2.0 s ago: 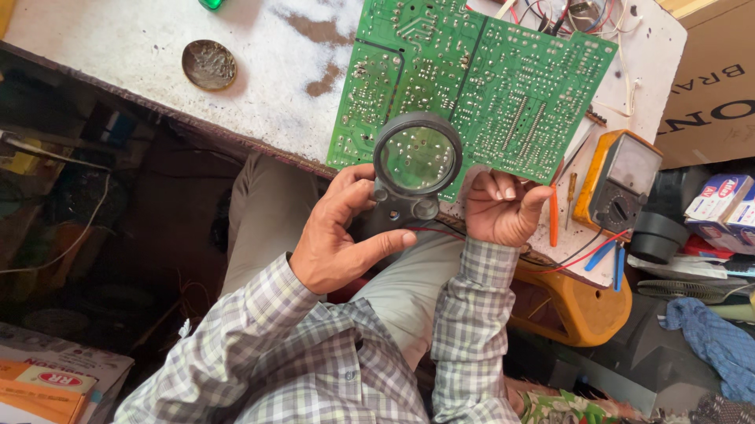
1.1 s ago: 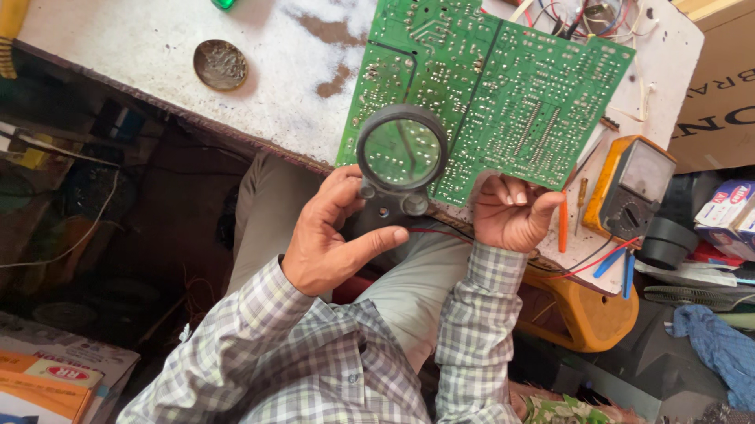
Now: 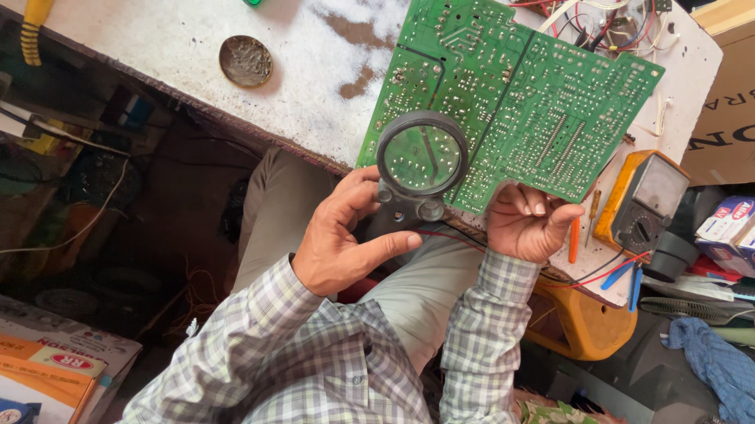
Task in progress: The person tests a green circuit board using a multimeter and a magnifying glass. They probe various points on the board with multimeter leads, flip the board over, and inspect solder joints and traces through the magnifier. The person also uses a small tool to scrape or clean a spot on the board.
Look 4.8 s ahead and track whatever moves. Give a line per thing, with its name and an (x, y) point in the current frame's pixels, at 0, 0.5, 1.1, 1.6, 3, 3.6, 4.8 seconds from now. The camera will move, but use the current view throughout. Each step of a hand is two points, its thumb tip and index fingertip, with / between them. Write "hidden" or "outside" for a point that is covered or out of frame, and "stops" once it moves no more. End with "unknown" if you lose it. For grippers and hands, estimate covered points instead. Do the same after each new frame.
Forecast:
green and brown circuit board: (507, 101) (505, 95) (509, 94) (515, 100) (516, 100) (517, 99) (499, 117)
black magnifying glass: (412, 184) (404, 171) (427, 158) (421, 144) (430, 138) (428, 137) (315, 120)
left hand: (412, 242)/(409, 197) (409, 232)/(405, 189) (429, 220)/(424, 173) (427, 207)/(423, 164) (434, 199)/(428, 158) (432, 198)/(424, 158) (332, 163)/(309, 154)
right hand: (583, 214)/(566, 199) (581, 210)/(566, 193) (582, 209)/(566, 202) (582, 212)/(576, 192) (582, 208)/(567, 199) (583, 207)/(567, 202) (546, 200)/(556, 185)

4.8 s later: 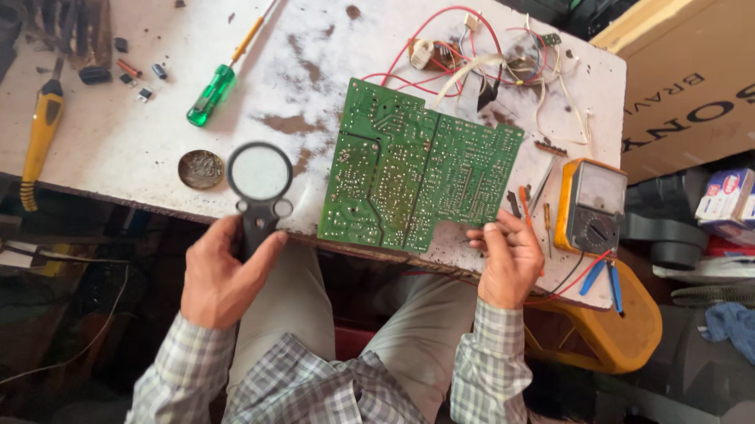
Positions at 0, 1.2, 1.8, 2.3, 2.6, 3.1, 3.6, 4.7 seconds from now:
green and brown circuit board: (415, 168) (447, 195) (447, 195) (442, 198) (439, 183) (437, 201) (403, 218) (395, 232)
black magnifying glass: (260, 204) (292, 152) stops
red multimeter probe: hidden hidden hidden hidden hidden hidden (538, 334) (419, 351)
left hand: (279, 236)/(261, 232) (462, 359)/(501, 335) (426, 387)/(449, 340) (396, 155)/(375, 117) (428, 133)/(422, 78) (483, 280)/(540, 281) (392, 307)/(433, 299) (411, 358)/(413, 335)
right hand: (491, 226)/(497, 210) (356, 382)/(377, 327) (515, 344)/(459, 303) (496, 240)/(518, 219) (480, 231)/(490, 202) (536, 277)/(513, 254) (527, 324)/(548, 322) (473, 346)/(455, 338)

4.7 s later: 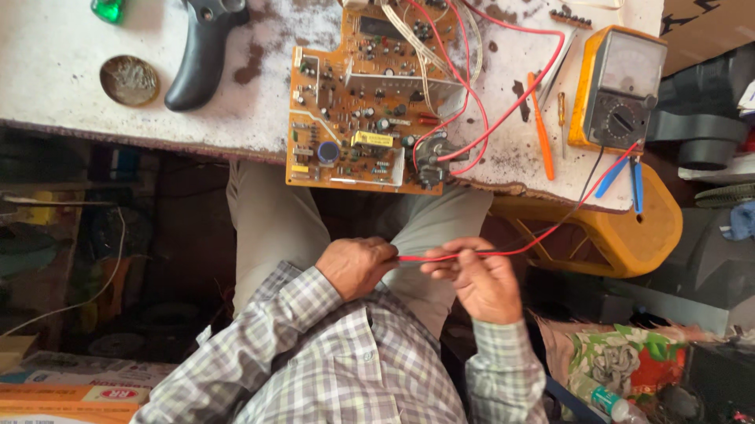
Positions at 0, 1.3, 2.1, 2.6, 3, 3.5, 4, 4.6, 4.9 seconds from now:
red multimeter probe: (410, 258) (441, 279) (529, 287) (480, 278) (488, 296) (532, 289) (556, 307) (454, 228) (441, 226)
black multimeter probe: (383, 259) (316, 251) (369, 297) (373, 341) (401, 306) (360, 262) (359, 246) (372, 235) (371, 233)
left hand: (402, 265)/(404, 243) (337, 254)/(331, 246) (375, 283)/(392, 267) (399, 336)/(412, 309) (400, 332)/(410, 313) (374, 285)/(396, 257) (377, 261)/(385, 241) (383, 227)/(381, 210) (390, 220)/(386, 204)
right hand: (467, 249)/(449, 242) (428, 283)/(427, 278) (520, 282)/(535, 274) (475, 281)/(482, 274) (485, 309)/(504, 258) (554, 295)/(541, 268) (587, 317)/(571, 316) (441, 223)/(449, 215) (427, 216)/(434, 208)

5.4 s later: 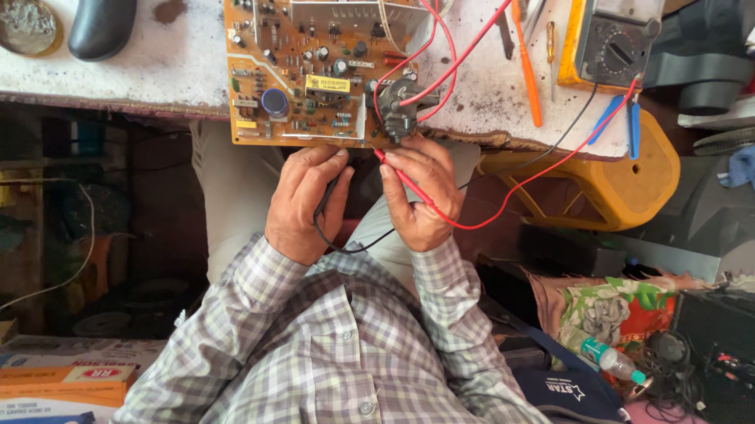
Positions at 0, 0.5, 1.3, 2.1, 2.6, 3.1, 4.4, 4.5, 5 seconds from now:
red multimeter probe: (401, 175) (385, 185) (399, 145) (395, 131) (407, 138) (491, 111) (483, 85) (476, 82) (471, 80)
black multimeter probe: (328, 191) (321, 188) (344, 156) (328, 121) (333, 121) (345, 146) (384, 113) (392, 109) (397, 123)
left hand: (347, 172)/(341, 154) (338, 174)/(334, 153) (355, 140)/(351, 117) (347, 111)/(345, 90) (353, 107)/(346, 93) (376, 124)/(367, 111) (415, 118)/(417, 102) (415, 119)/(416, 103) (416, 115)/(409, 99)
right hand: (385, 165)/(391, 155) (367, 174)/(379, 164) (386, 134)/(394, 123) (379, 113)/(393, 104) (395, 125)/(404, 117) (477, 104)/(476, 97) (454, 70)/(450, 73) (451, 71)/(446, 73) (450, 69)/(444, 69)

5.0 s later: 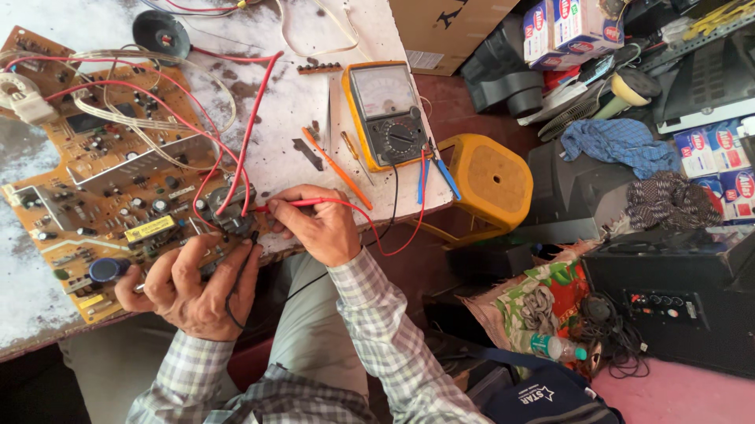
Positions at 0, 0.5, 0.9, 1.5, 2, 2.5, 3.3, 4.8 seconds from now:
red multimeter probe: (297, 204) (296, 204) (314, 198) (306, 193) (291, 191) (291, 190) (292, 191) (359, 313)
black multimeter probe: (242, 269) (240, 267) (225, 259) (224, 255) (212, 252) (212, 249) (207, 248) (314, 327)
left hand: (257, 253)/(245, 244) (257, 253)/(246, 247) (258, 245)/(249, 244) (244, 244)/(242, 242) (223, 251)/(227, 240) (220, 252)/(225, 239) (218, 253)/(223, 240) (309, 337)/(297, 328)
right hand: (273, 204)/(271, 203) (273, 203)/(270, 205) (283, 200)/(277, 202) (276, 193)/(272, 196) (264, 190)/(262, 192) (262, 190)/(259, 192) (261, 190)/(260, 192) (351, 320)/(335, 308)

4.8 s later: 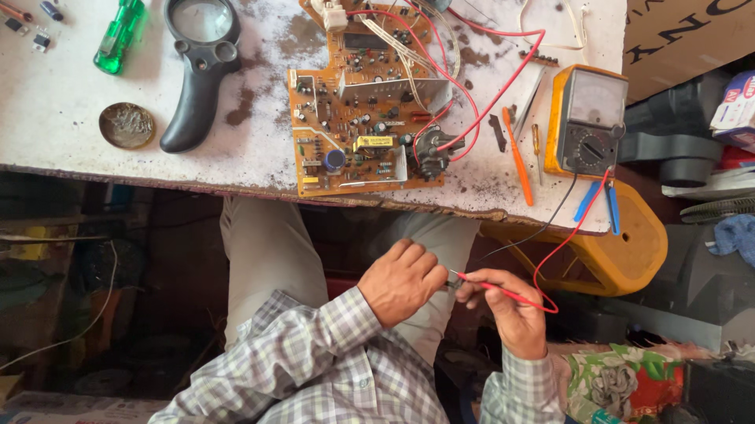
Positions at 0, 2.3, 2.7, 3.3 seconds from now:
red multimeter probe: (495, 290) (529, 274) (533, 304) hidden
black multimeter probe: (448, 283) (496, 256) hidden hidden
right hand: (489, 291)/(470, 276) (514, 268)/(509, 256) (507, 288)/(508, 275) (530, 198)/(539, 192)

